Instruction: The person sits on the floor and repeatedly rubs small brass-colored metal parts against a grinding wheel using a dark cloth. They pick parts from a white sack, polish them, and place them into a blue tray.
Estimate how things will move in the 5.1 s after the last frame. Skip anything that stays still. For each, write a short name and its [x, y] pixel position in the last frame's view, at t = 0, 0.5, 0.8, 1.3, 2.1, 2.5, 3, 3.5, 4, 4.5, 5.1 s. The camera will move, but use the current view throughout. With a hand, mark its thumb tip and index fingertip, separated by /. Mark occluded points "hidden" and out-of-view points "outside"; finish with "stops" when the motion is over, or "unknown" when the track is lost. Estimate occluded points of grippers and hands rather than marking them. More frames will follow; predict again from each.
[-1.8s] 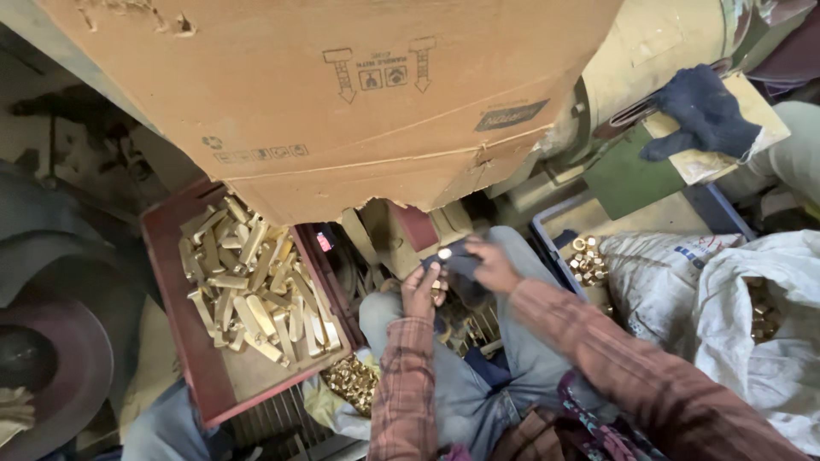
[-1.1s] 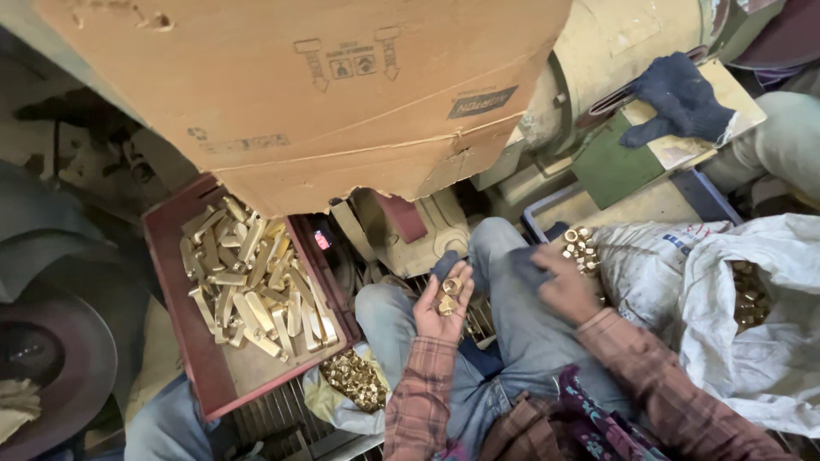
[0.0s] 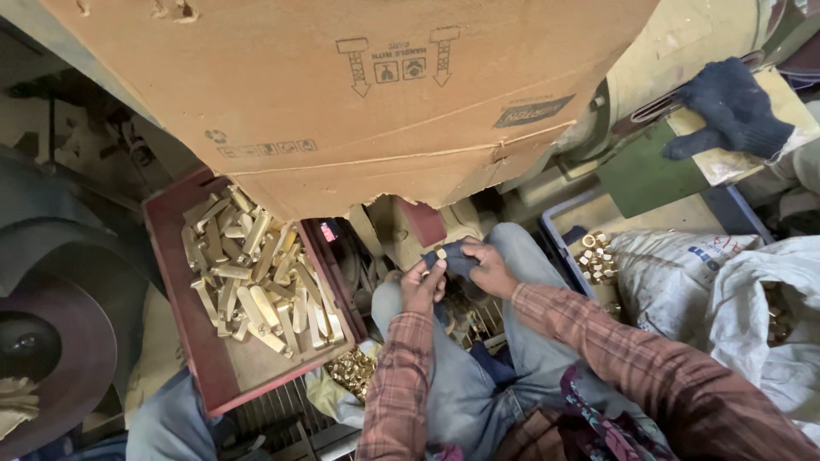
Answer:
right hand: [473, 271]/[458, 260] [461, 264]/[447, 252] [466, 266]/[451, 255] [464, 265]/[448, 254] [459, 266]/[448, 257] [456, 262]/[442, 251] [457, 266]/[445, 257] [457, 262]/[443, 252] [466, 269]/[447, 257] [458, 263]/[442, 253] [462, 267]/[448, 256]

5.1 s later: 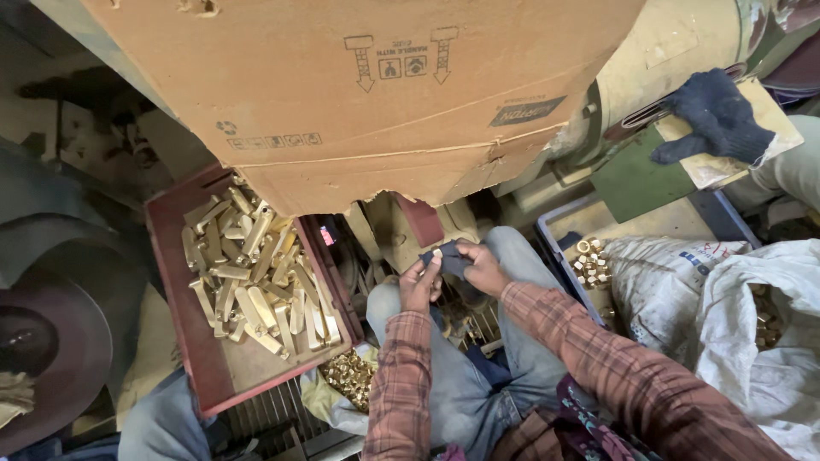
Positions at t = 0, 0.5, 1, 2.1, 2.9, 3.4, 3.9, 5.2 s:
dark blue cloth: [455, 259] [448, 254] [453, 260] [592, 264] [474, 315] [464, 280] [457, 257] [458, 257]
small dark cloth sleeve: [427, 257] [424, 256] [425, 258] [461, 268] [441, 263] [433, 272] [428, 254] [428, 255]
brass nut: hidden hidden hidden hidden [454, 308] [444, 274] [439, 251] [439, 251]
left hand: [437, 260]/[441, 257] [435, 258]/[438, 255] [437, 262]/[440, 261] [446, 275]/[454, 274] [440, 277]/[445, 259] [450, 282]/[450, 274] [441, 259]/[443, 251] [441, 258]/[443, 257]
right hand: [459, 268]/[446, 257] [455, 264]/[439, 253] [458, 268]/[445, 258] [587, 262]/[590, 251] [480, 324]/[472, 312] [477, 289]/[465, 274] [467, 269]/[450, 256] [462, 267]/[447, 254]

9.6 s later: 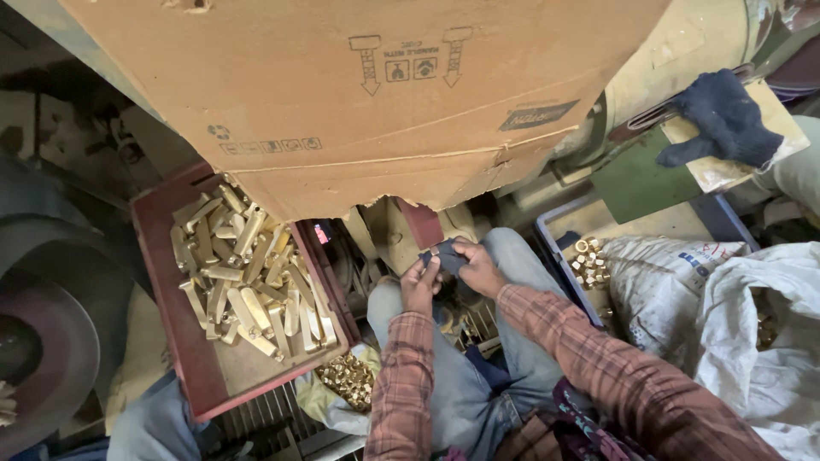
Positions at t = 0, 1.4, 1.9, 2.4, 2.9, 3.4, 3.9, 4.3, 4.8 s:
dark blue cloth: [450, 256] [451, 258] [576, 249] [493, 305] [475, 287] [460, 263] [450, 253] stops
small dark cloth sleeve: [425, 256] [426, 256] [457, 275] [463, 265] [442, 272] [430, 259] stops
brass nut: hidden hidden [457, 308] [466, 312] [454, 284] [442, 259] [435, 248] stops
left hand: [436, 259]/[441, 258] [437, 259]/[441, 254] [460, 294]/[460, 279] [469, 304]/[470, 255] [438, 280]/[449, 269] [445, 268]/[446, 260] [435, 255]/[439, 250] [435, 258]/[441, 255] [436, 259]/[440, 256]
right hand: [460, 268]/[443, 255] [460, 269]/[441, 257] [578, 259]/[573, 242] [496, 320]/[486, 302] [474, 299]/[469, 285] [472, 275]/[456, 265] [456, 261]/[443, 251] [461, 267]/[445, 254] [463, 268]/[447, 258]

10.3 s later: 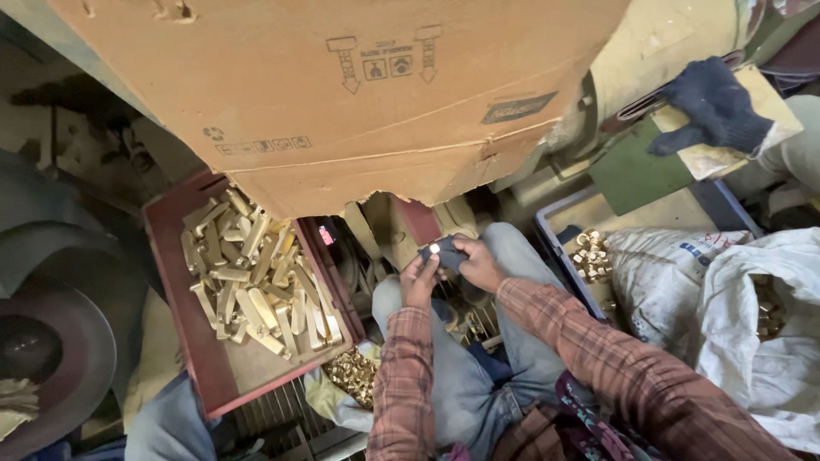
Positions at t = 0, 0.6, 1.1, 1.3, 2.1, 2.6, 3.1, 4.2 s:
dark blue cloth: [451, 252] [461, 258] [608, 262] [609, 261] [607, 283] [601, 247] [623, 232] [623, 232]
small dark cloth sleeve: [424, 254] [432, 258] [488, 295] [495, 296] [570, 282] [555, 305] [591, 294] [561, 309]
left hand: [435, 257]/[438, 252] [442, 265]/[445, 260] [492, 307]/[494, 302] [500, 309]/[502, 308] [580, 306]/[573, 307] [570, 308]/[569, 286] [582, 291]/[583, 277] [578, 300]/[572, 292]
right hand: [454, 260]/[441, 252] [464, 265]/[450, 256] [604, 267]/[601, 254] [607, 263]/[606, 246] [592, 276]/[575, 266] [602, 258]/[603, 236] [584, 293]/[587, 258] [608, 333]/[598, 303]

